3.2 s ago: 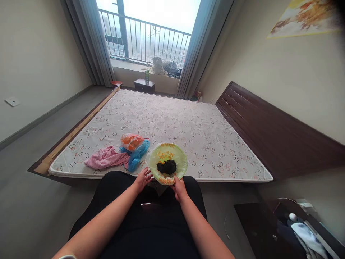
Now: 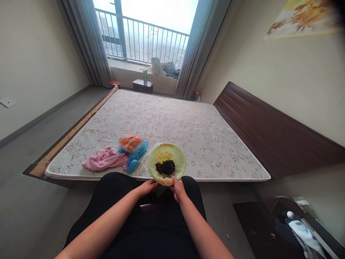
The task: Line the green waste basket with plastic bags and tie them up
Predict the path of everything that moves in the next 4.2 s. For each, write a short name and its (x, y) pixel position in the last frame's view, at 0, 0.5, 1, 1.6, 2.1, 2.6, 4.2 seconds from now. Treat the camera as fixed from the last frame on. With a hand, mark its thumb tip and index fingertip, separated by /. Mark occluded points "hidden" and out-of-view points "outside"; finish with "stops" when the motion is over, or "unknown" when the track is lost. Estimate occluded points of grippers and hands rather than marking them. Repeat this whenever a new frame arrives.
left hand: (160, 183)/(159, 184) (161, 187)/(159, 186) (159, 193)/(157, 192) (157, 195)/(156, 194) stops

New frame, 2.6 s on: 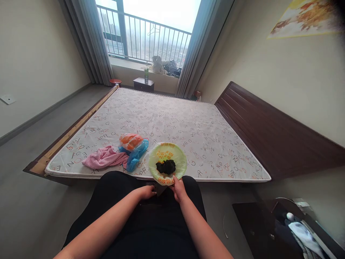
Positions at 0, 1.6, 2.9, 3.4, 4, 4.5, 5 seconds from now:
green plastic waste basket: (167, 165) (166, 164) (163, 168) (169, 161) (180, 149) stops
white plastic bag with dark waste: (167, 165) (167, 165) (163, 168) (160, 165) (167, 159) (176, 157) (174, 165)
left hand: (156, 194)/(156, 193) (156, 194)/(156, 193) (146, 167)/(145, 166) (169, 178)/(168, 180) (139, 150)/(145, 156) (155, 132)/(158, 144) (176, 151)/(173, 159)

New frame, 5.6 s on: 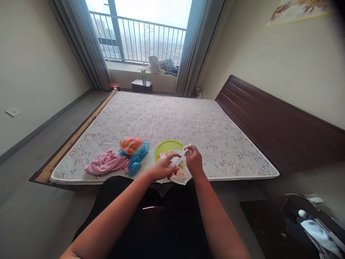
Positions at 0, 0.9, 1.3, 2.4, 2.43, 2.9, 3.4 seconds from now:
white plastic bag with dark waste: (177, 169) (181, 169) (180, 170) (173, 168) (173, 168) (171, 171) (174, 176)
left hand: (179, 167)/(181, 162) (181, 169)/(180, 163) (185, 168)/(184, 172) (172, 157)/(171, 160) (173, 157)/(171, 161) (175, 167)/(173, 169) (170, 174)/(174, 173)
right hand: (185, 151)/(183, 150) (181, 153)/(180, 154) (181, 152)/(178, 151) (169, 170)/(166, 170) (169, 171)/(166, 170) (174, 168)/(170, 170) (170, 161)/(168, 165)

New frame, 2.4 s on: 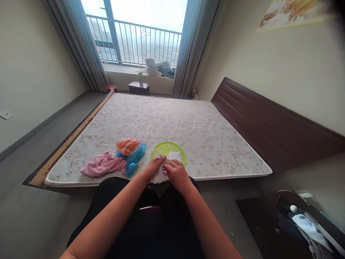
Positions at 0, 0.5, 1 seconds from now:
white plastic bag with dark waste: (168, 167) (166, 170) (169, 175)
left hand: (168, 157)/(166, 160) (171, 166)/(168, 168) (166, 172)/(169, 172)
right hand: (165, 170)/(162, 170) (169, 167)/(165, 169) (165, 161)/(164, 165)

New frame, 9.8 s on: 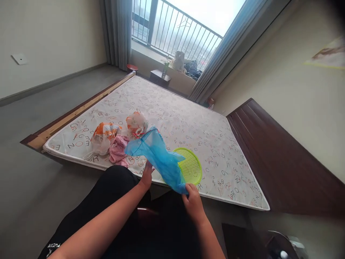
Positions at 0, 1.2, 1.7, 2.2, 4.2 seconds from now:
green plastic waste basket: (187, 168) (187, 168) (187, 168) (187, 168) (159, 177)
blue plastic bag: (159, 158) (193, 169) (201, 184) (194, 181) (156, 182)
left hand: (154, 160)/(155, 156) (189, 166)/(189, 166) (198, 166)/(196, 165) (188, 170)/(186, 164) (144, 156)/(145, 158)
right hand: (183, 191)/(180, 187) (213, 177)/(211, 175) (221, 193)/(220, 191) (218, 179)/(211, 177) (174, 186)/(176, 171)

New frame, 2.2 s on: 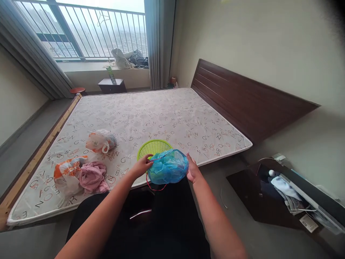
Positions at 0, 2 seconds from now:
green plastic waste basket: (153, 154) (129, 184)
blue plastic bag: (167, 168) (133, 189)
left hand: (155, 163)/(155, 156) (117, 172)/(119, 173)
right hand: (185, 154)/(183, 154) (146, 185)/(145, 170)

